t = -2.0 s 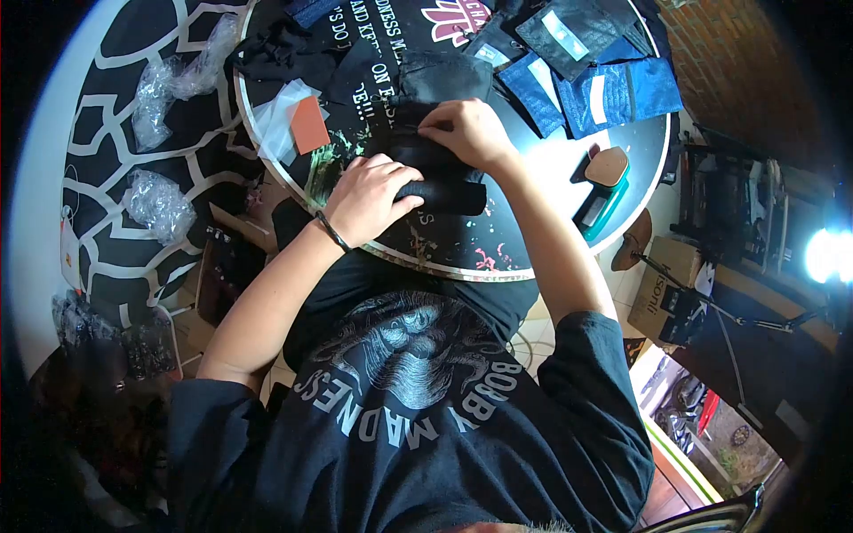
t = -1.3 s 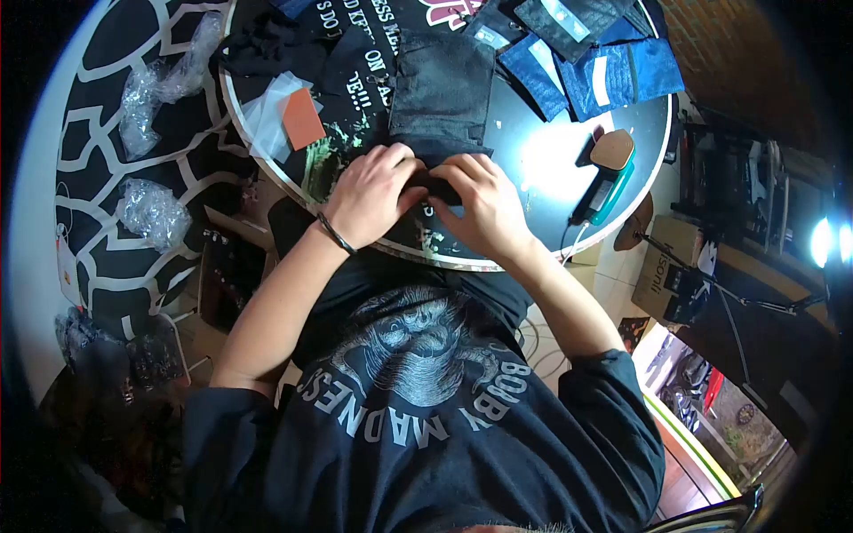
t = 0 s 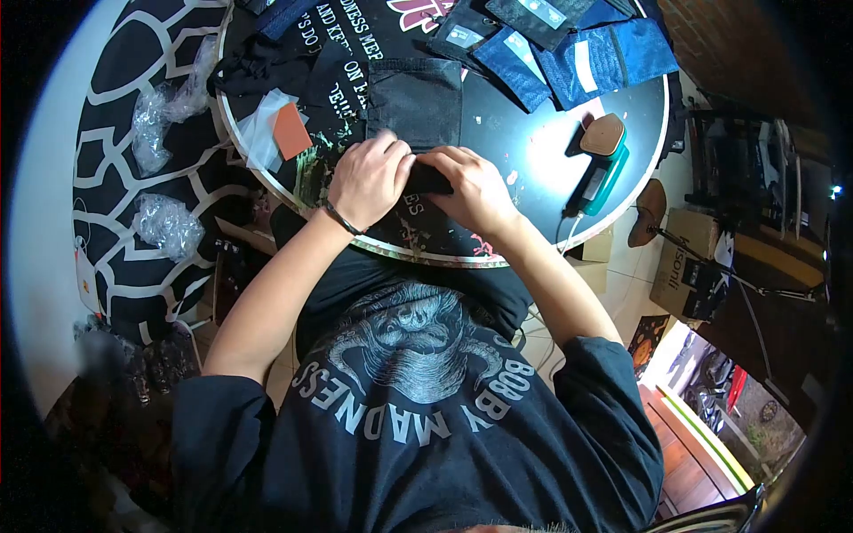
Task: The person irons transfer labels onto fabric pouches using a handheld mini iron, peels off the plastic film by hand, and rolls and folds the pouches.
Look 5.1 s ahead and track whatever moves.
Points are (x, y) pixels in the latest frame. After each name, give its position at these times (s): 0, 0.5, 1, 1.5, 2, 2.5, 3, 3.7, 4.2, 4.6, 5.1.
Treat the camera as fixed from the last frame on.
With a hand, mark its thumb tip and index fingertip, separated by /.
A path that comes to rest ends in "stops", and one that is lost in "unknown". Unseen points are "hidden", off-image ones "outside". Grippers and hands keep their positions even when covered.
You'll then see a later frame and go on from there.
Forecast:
black fabric pouch: (414, 127) (413, 125) (412, 118) (410, 128) (416, 128) (406, 115) (406, 100) (395, 35) outside outside outside
left hand: (408, 159)/(405, 156) (408, 132)/(393, 142) (398, 132)/(393, 125) (405, 128)/(384, 130) (394, 108)/(384, 111) (394, 116)/(376, 101) (386, 84)/(365, 91) (407, 35)/(388, 21) outside outside (413, 184)/(419, 143)
right hand: (433, 198)/(424, 159) (424, 182)/(426, 140) (426, 166)/(421, 135) (422, 154)/(424, 119) (434, 150)/(428, 108) (426, 129)/(422, 98) (417, 98)/(417, 76) (404, 66)/(412, 46) (580, 175)/(582, 131) (608, 12)/(612, 1) outside

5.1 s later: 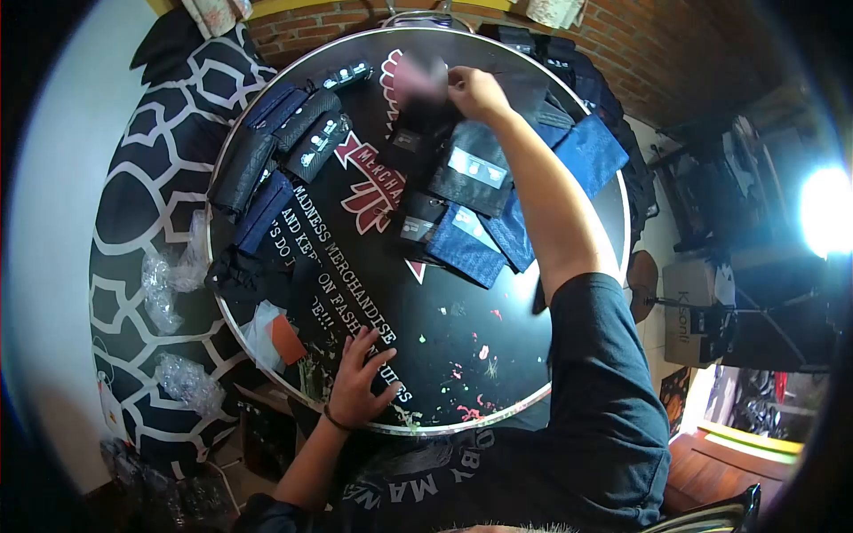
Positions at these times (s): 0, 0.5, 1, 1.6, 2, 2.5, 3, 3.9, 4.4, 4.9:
black fabric pouch: (416, 127) (389, 136) (368, 306) (403, 356) (400, 351) (399, 346) (399, 344) (400, 347) stops
translucent plastic transfer film: (407, 139) (387, 147) (351, 351) (398, 373) (400, 360) (399, 362) (400, 363) (410, 360) (431, 357) (457, 352)
left hand: (396, 384)/(393, 352) (397, 388)/(389, 353) (370, 417)/(344, 324) (391, 397)/(399, 389) (371, 375)/(379, 365) (370, 376)/(382, 370) (368, 374)/(382, 372) stops
right hand: (446, 85)/(447, 78) (401, 116)/(398, 84) (367, 303)/(336, 247) (412, 392)/(408, 379) (384, 391)/(387, 378) (381, 383)/(382, 377) (387, 377)/(392, 375) (423, 362)/(427, 363) (453, 353)/(457, 355) (493, 342)/(491, 347)

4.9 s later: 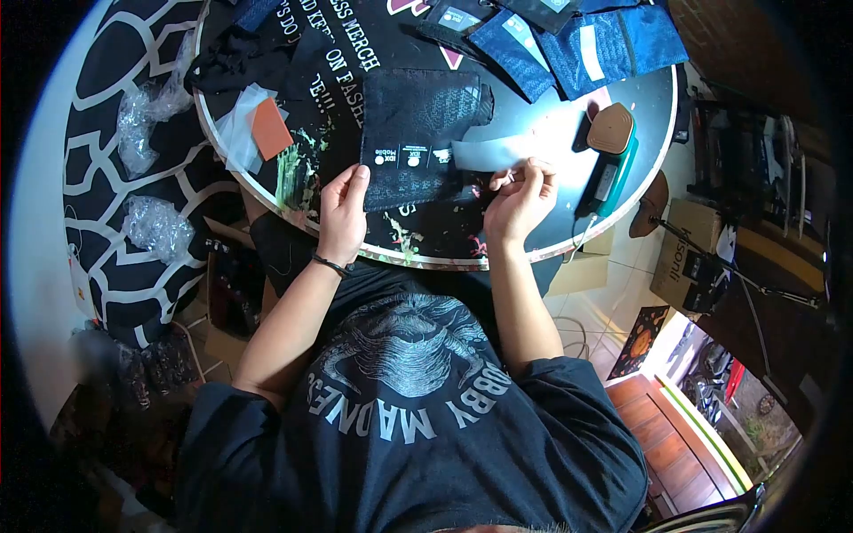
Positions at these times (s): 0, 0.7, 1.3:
black fabric pouch: (420, 136) (392, 141) (410, 138)
translucent plastic transfer film: (490, 155) (257, 133) (231, 124)
left hand: (362, 166)/(382, 166) (256, 149)/(260, 143) (341, 152)/(332, 119)
right hand: (534, 156)/(530, 162) (376, 129)/(357, 89) (434, 135)/(423, 89)

